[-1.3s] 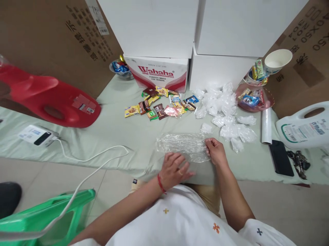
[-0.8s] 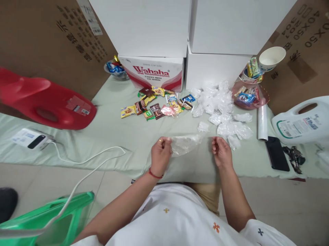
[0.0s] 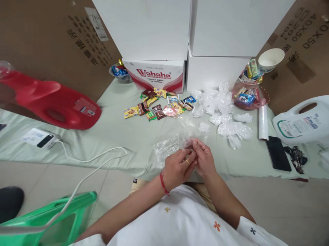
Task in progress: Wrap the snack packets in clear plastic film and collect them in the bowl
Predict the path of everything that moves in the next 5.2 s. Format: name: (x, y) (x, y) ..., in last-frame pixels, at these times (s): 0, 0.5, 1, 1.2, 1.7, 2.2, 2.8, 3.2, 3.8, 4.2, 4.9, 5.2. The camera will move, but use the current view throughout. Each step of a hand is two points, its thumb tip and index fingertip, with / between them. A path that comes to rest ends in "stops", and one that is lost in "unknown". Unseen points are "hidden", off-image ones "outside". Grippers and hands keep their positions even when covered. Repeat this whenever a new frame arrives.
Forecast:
clear plastic film sheet: (176, 145) (177, 149) (180, 155) (173, 153) (180, 150) (177, 152) (175, 151) (174, 152) (175, 154) (172, 154) (172, 141) (172, 140)
pink and yellow snack packets: (171, 111) (171, 111) (171, 111) (171, 111) (171, 111) (169, 115) (175, 107) (174, 104) (173, 120) (171, 148) (174, 147) (174, 147)
left hand: (192, 161)/(197, 155) (180, 140)/(179, 146) (156, 143)/(150, 149) (142, 136)/(138, 137) (168, 157)/(169, 141) (165, 160)/(166, 144) (164, 158)/(166, 145) (163, 158)/(166, 145) (163, 158)/(163, 141) (158, 157)/(155, 137) (150, 148)/(151, 151) (146, 142)/(146, 138)
right hand: (195, 141)/(187, 142) (188, 145)/(183, 146) (197, 130)/(198, 136) (192, 128)/(193, 133) (199, 125)/(199, 129) (169, 120)/(171, 114) (175, 110)/(181, 105) (169, 109)/(178, 103) (174, 127)/(169, 114) (174, 157)/(167, 140) (197, 143)/(196, 146) (194, 136)/(195, 139)

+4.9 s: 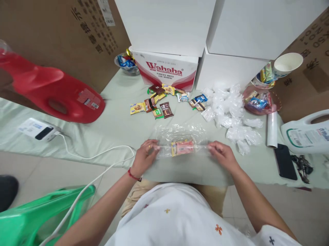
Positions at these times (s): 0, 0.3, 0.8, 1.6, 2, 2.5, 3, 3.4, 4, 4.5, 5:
clear plastic film sheet: (182, 142) (182, 141) (180, 138) (176, 143) (178, 143) (186, 145) (183, 144) (192, 147) (206, 147) (278, 102) (257, 92)
pink and yellow snack packets: (182, 148) (182, 148) (187, 148) (176, 144) (176, 144) (181, 142) (182, 143) (192, 147) (205, 147) (278, 102) (257, 92)
left hand: (159, 148)/(159, 150) (155, 141)/(155, 137) (181, 150)/(188, 144) (160, 149)/(162, 145) (166, 140)/(163, 142) (181, 149)/(183, 143) (182, 141)/(176, 135) (190, 149)/(191, 146) (198, 167)/(211, 151) (171, 158)/(175, 153) (171, 157)/(176, 153)
right hand: (209, 147)/(207, 150) (203, 138)/(204, 140) (186, 128)/(185, 118) (184, 155)/(171, 151) (184, 154)/(172, 152) (190, 165)/(183, 160) (192, 151)/(194, 152) (193, 150)/(191, 151) (209, 148)/(203, 148) (281, 101)/(280, 100) (260, 88)/(261, 91)

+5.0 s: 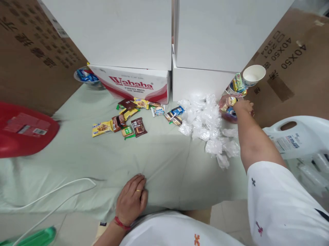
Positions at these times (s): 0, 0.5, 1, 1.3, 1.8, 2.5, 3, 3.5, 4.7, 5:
clear plastic film sheet: hidden hidden (173, 151) (162, 169) (162, 171) (171, 173) (172, 181) (177, 176) (174, 170) (173, 182)
left hand: (143, 187)/(149, 180) (143, 188)/(149, 180) (144, 168)/(149, 168) (164, 170)/(160, 168) (157, 178)/(154, 178) (160, 178)/(160, 173) (169, 186)/(166, 179) (150, 179)/(147, 175) (166, 180)/(162, 186) (149, 193)/(140, 201)
right hand: (234, 98)/(235, 101) (204, 111)/(200, 109) (174, 148)/(172, 148) (168, 169)/(164, 170) (172, 172)/(175, 172) (181, 171)/(183, 170) (179, 177)/(179, 176) (207, 164)/(209, 165) (197, 170)/(190, 162) (198, 161)/(195, 164)

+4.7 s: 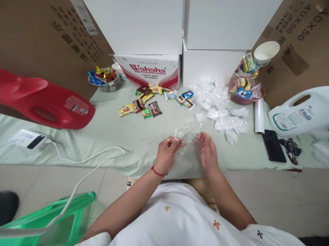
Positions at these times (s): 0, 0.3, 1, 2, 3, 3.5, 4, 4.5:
clear plastic film sheet: (187, 135) (186, 143) (170, 148) (160, 147) (173, 152) (175, 155) (180, 148) (176, 147)
left hand: (182, 138)/(177, 146) (169, 143)/(163, 152) (157, 144)/(166, 158) (149, 147)/(145, 157) (168, 147)/(172, 146) (182, 123)/(183, 125) (162, 140)/(165, 136) (154, 148)/(152, 136)
right hand: (206, 135)/(200, 133) (207, 129)/(205, 134) (185, 135)/(186, 138) (178, 152)/(164, 137) (196, 159)/(190, 163) (206, 160)/(200, 162) (202, 144)/(202, 139) (189, 109)/(191, 105)

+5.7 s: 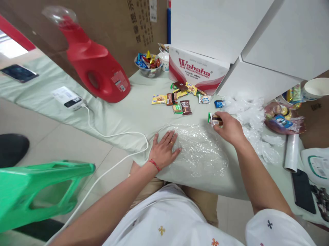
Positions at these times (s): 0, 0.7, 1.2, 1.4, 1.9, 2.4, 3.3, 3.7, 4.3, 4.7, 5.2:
clear plastic film sheet: (198, 149) (192, 148) (188, 151) (186, 151) (187, 153) (193, 149) (195, 151) (198, 148) (197, 141) stops
dark brown, white and green snack packets: (215, 120) (193, 145) stops
green snack packet: (177, 108) (177, 108) (177, 108) (175, 107) (176, 113) (198, 144) (195, 144) stops
left hand: (180, 148)/(179, 134) (172, 145)/(176, 134) (172, 145)/(175, 134) (172, 145)/(175, 134) (172, 145)/(175, 134) (171, 145)/(175, 134) (171, 172)/(175, 173) (171, 160)/(173, 161) (176, 136)/(171, 143) (174, 133)/(172, 130) (176, 136)/(174, 137)
right hand: (215, 126)/(214, 114) (192, 152)/(191, 140) (175, 112)/(181, 110) (172, 109)/(179, 105) (176, 119)/(177, 112) (202, 151)/(197, 139) (218, 182)/(214, 177) (226, 175)/(223, 174) (224, 139)/(222, 143) (220, 131)/(219, 127) (197, 128)/(193, 127)

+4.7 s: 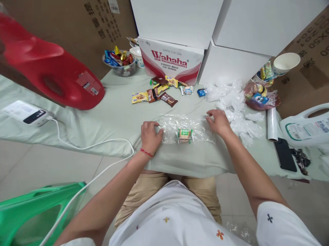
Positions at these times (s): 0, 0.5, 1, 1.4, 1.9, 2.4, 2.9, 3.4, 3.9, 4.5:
clear plastic film sheet: (184, 130) (183, 131) (179, 136) (179, 136) (194, 136) (188, 136) (199, 133) (251, 115) (271, 95) (272, 93)
dark brown, white and green snack packets: (185, 139) (185, 139) (182, 138) (180, 137) (186, 136) (184, 136) (197, 134) (250, 116) (271, 96) (272, 95)
green snack packet: (185, 135) (185, 135) (182, 135) (180, 134) (185, 134) (183, 133) (198, 132) (250, 114) (272, 94) (272, 93)
left hand: (161, 129)/(159, 126) (164, 132)/(162, 133) (155, 130)/(155, 126) (166, 136)/(165, 137) (178, 132)/(182, 132) (187, 136)/(182, 131) (194, 154)/(205, 143) (168, 143)/(170, 141) (170, 145)/(174, 144) (170, 146)/(173, 146)
right hand: (206, 118)/(205, 114) (183, 119)/(180, 119) (189, 143)/(179, 144) (186, 141)/(177, 142) (203, 126)/(198, 123) (196, 137)/(197, 138) (201, 138)/(200, 139) (243, 121)/(246, 117) (266, 88)/(262, 94) (217, 106)/(213, 106)

